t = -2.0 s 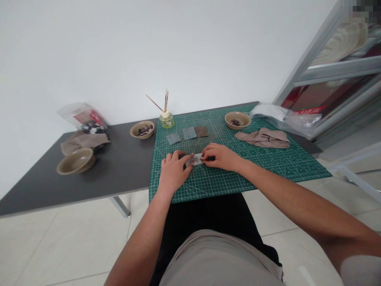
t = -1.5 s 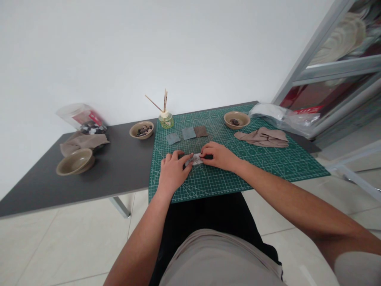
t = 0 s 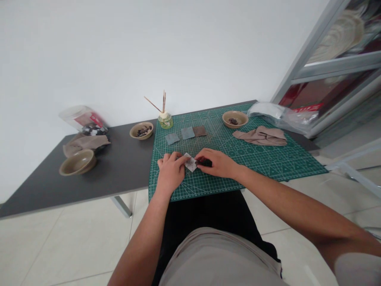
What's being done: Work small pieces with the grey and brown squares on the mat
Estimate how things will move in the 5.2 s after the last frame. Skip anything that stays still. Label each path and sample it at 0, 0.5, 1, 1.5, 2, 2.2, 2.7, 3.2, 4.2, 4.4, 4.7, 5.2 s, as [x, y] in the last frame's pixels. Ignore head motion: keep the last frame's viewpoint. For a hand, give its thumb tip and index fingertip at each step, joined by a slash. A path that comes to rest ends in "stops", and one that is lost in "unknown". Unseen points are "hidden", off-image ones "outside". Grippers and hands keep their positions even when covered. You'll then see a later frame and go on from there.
small dark brown piece: [197, 162] [193, 160] [189, 162] [187, 160] [185, 158] stops
left hand: [183, 163]/[190, 159] [188, 165]/[187, 158] [189, 168]/[188, 159] [189, 168]/[187, 159] [189, 168]/[183, 145] [188, 167]/[182, 146] [188, 168]/[182, 147] [188, 168]/[182, 147] [188, 168]/[184, 147] stops
right hand: [199, 166]/[195, 161] [194, 165]/[191, 161] [191, 166]/[190, 166] [188, 164]/[189, 164] [184, 161]/[184, 161] [184, 162]/[184, 162] [187, 164]/[188, 164] [188, 161]/[189, 161] stops

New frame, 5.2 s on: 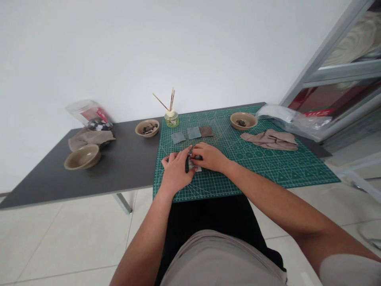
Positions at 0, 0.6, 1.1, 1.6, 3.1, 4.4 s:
light grey sandpaper square: [194, 164] [193, 164] [193, 164] [194, 165] [195, 163] [202, 150]
small dark brown piece: [192, 156] [194, 158] [194, 157] [193, 157] [180, 155] [182, 155]
left hand: [194, 168]/[192, 147] [194, 168]/[193, 148] [195, 168]/[193, 148] [195, 167]/[193, 148] [181, 156]/[180, 157] [185, 159]/[184, 159]
right hand: [192, 161]/[194, 161] [194, 162]/[195, 162] [193, 161]/[194, 159] [193, 163]/[194, 162] [191, 166]/[193, 157] [207, 153]/[206, 151]

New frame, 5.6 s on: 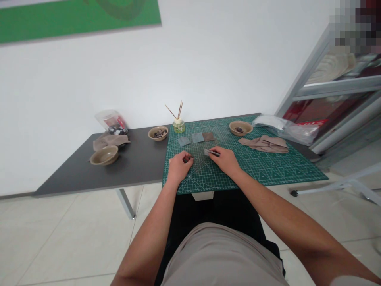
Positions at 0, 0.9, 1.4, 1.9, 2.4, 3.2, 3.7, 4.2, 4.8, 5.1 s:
light grey sandpaper square: [208, 152] [207, 148] [200, 156] [199, 156] [197, 158] [199, 159] [200, 160] [202, 155] stops
right hand: [209, 154]/[208, 152] [209, 152]/[203, 146] [200, 157]/[193, 153] [201, 158]/[194, 156] [198, 161]/[196, 161] [197, 160]/[197, 162] [197, 162]/[198, 161] [199, 157]/[199, 158] [199, 159]/[201, 160] [198, 160]/[202, 161]

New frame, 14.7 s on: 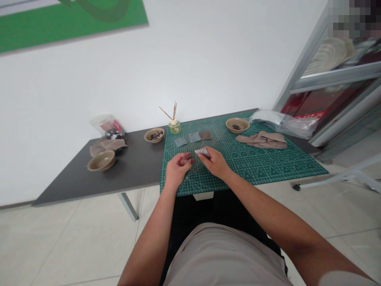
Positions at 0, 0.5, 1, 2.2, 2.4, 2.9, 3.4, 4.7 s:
light grey sandpaper square: [201, 152] [198, 157] [195, 156] [192, 156] [192, 155] [191, 155] [197, 151] [192, 156]
left hand: [193, 162]/[190, 155] [189, 158]/[187, 155] [192, 160]/[190, 160] [192, 161]/[190, 162] [191, 160]/[189, 160] [191, 159]/[187, 160] [189, 158]/[187, 155] [192, 161]/[186, 163]
right hand: [199, 155]/[200, 156] [197, 158]/[193, 157] [197, 160]/[190, 155] [196, 162]/[187, 157] [197, 162]/[188, 156] [197, 162]/[188, 156] [200, 157]/[193, 149] [196, 163]/[188, 156]

